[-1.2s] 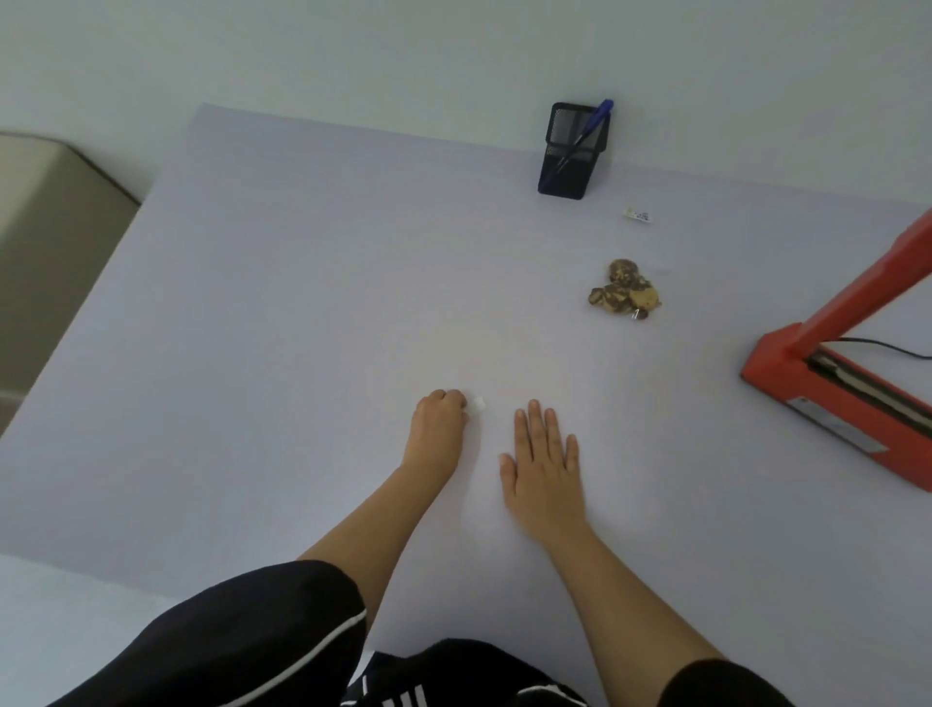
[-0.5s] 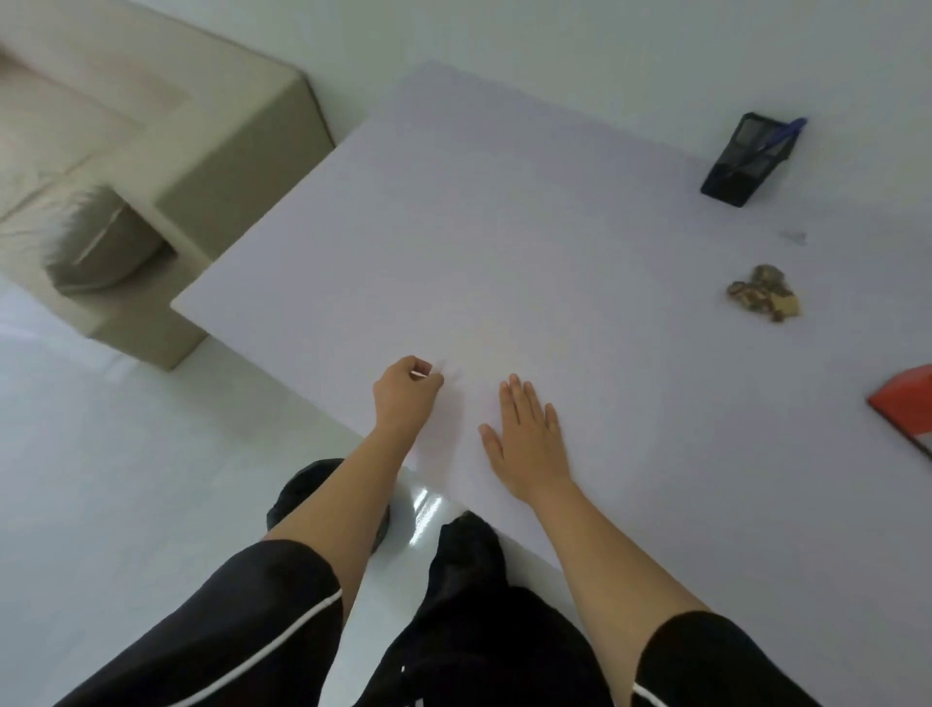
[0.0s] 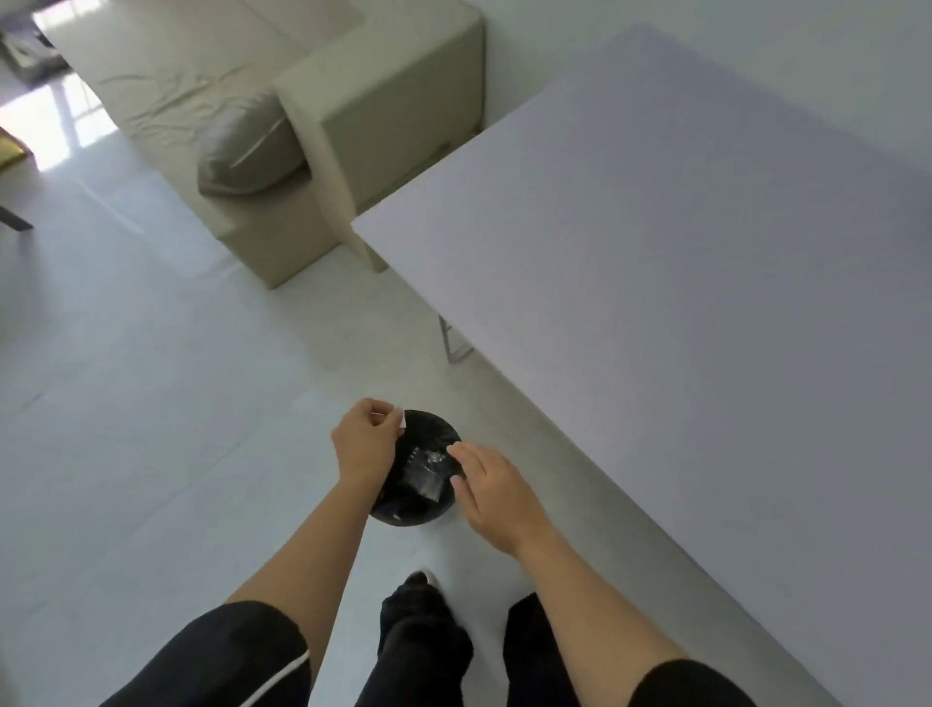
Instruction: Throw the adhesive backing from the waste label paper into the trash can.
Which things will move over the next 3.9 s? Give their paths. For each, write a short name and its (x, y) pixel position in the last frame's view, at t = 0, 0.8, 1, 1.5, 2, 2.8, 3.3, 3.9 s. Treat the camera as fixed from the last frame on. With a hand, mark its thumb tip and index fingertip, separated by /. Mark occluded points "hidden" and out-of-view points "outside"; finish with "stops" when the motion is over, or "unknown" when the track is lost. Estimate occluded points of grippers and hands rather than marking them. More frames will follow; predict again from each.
small white label backing paper: (402, 421) (405, 470) (408, 477) hidden hidden hidden hidden hidden
left hand: (396, 406)/(398, 412) (403, 469)/(404, 473) (400, 478)/(397, 486) (336, 404)/(341, 401) (625, 294)/(615, 259) outside outside outside
right hand: (455, 473)/(452, 447) (452, 471)/(466, 455) (452, 472)/(468, 456) (392, 423)/(410, 399) (742, 397)/(820, 380) outside outside outside

